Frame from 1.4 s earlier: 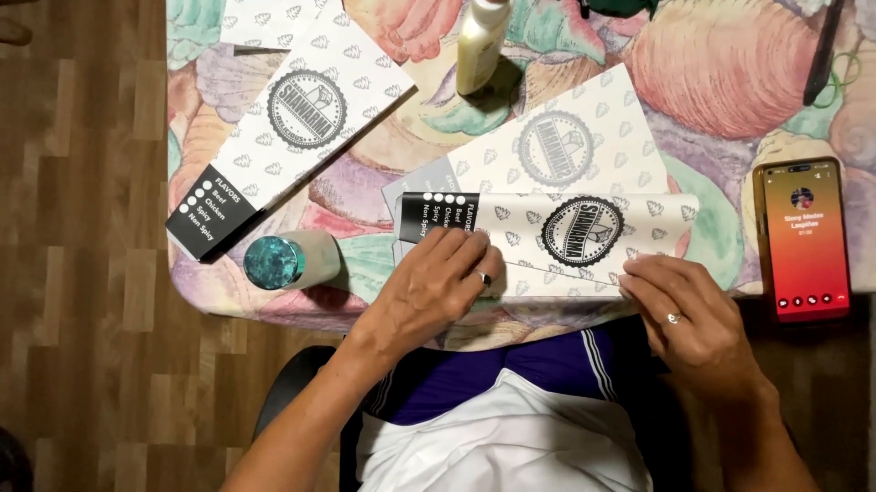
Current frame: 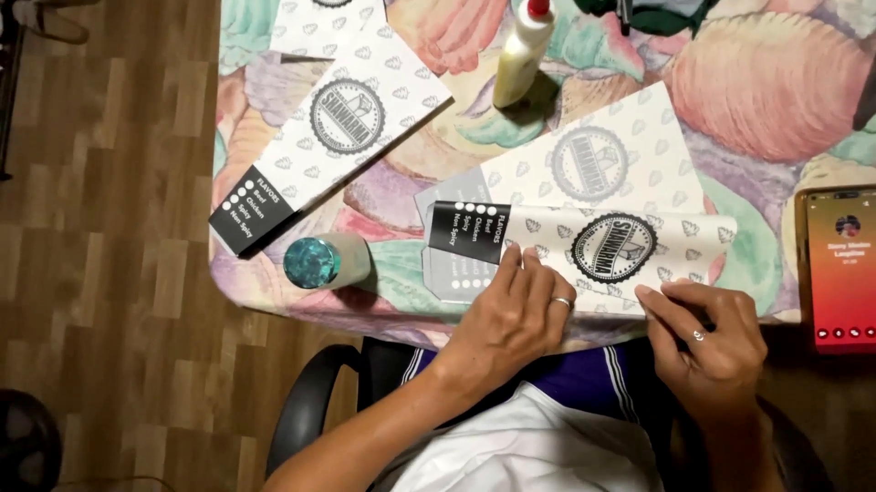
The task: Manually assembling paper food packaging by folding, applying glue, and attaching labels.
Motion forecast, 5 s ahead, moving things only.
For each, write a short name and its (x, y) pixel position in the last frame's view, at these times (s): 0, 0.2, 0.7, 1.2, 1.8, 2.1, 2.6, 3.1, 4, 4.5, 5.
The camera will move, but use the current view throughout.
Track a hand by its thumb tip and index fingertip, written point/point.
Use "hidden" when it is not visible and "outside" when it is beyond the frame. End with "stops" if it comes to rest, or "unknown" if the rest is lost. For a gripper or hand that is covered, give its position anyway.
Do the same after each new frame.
frosted bottle with teal cap: (328, 261) (328, 261) (328, 261) (326, 274) (568, 212) (461, 205) (663, 196) (788, 95) (736, 83) stops
left hand: (539, 286)/(548, 275) (542, 293)/(547, 272) (527, 291)/(576, 277) (555, 313)/(580, 285) (530, 305)/(576, 283) (544, 316)/(574, 309) (530, 293)/(578, 278) (530, 302)/(583, 279) (471, 265)/(485, 250) (454, 247)/(468, 246) (467, 280)/(470, 287)
right hand: (656, 297)/(643, 293) (653, 297)/(643, 292) (632, 296)/(642, 288) (365, 301)/(323, 247) (548, 252)/(565, 191) (452, 244)/(453, 179) (640, 238)/(664, 170) (724, 125)/(803, 78) (656, 310)/(645, 301) (668, 309)/(657, 299) (684, 309)/(650, 300)

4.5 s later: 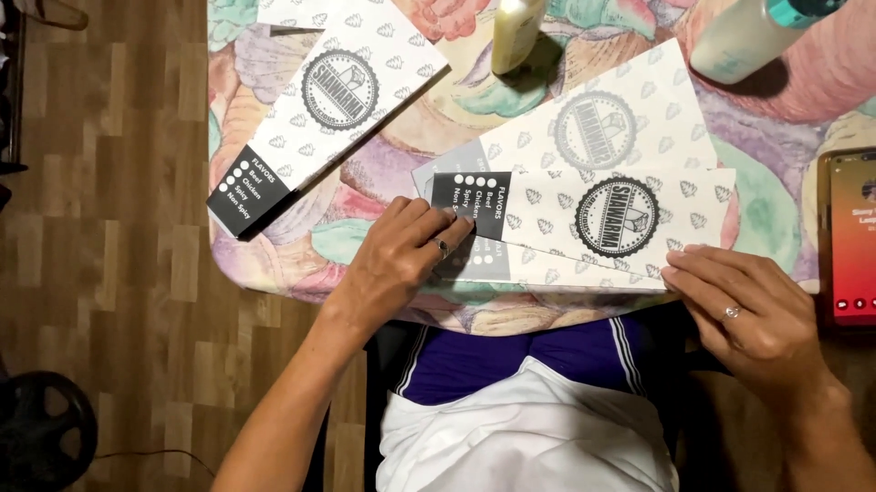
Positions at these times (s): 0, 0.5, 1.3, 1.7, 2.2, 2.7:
frosted bottle with teal cap: (756, 33) (756, 33) (755, 23) (552, 174) (437, 175) (769, 162)
left hand: (453, 222)/(467, 219) (468, 256)/(471, 262) (506, 280)/(546, 246) (495, 281)/(544, 247) (515, 284)/(541, 268) (502, 280)/(548, 248)
right hand: (678, 281)/(666, 271) (695, 280)/(659, 272) (711, 65)/(791, 1) (547, 217)/(547, 146) (434, 213)/(432, 143) (740, 216)/(760, 142)

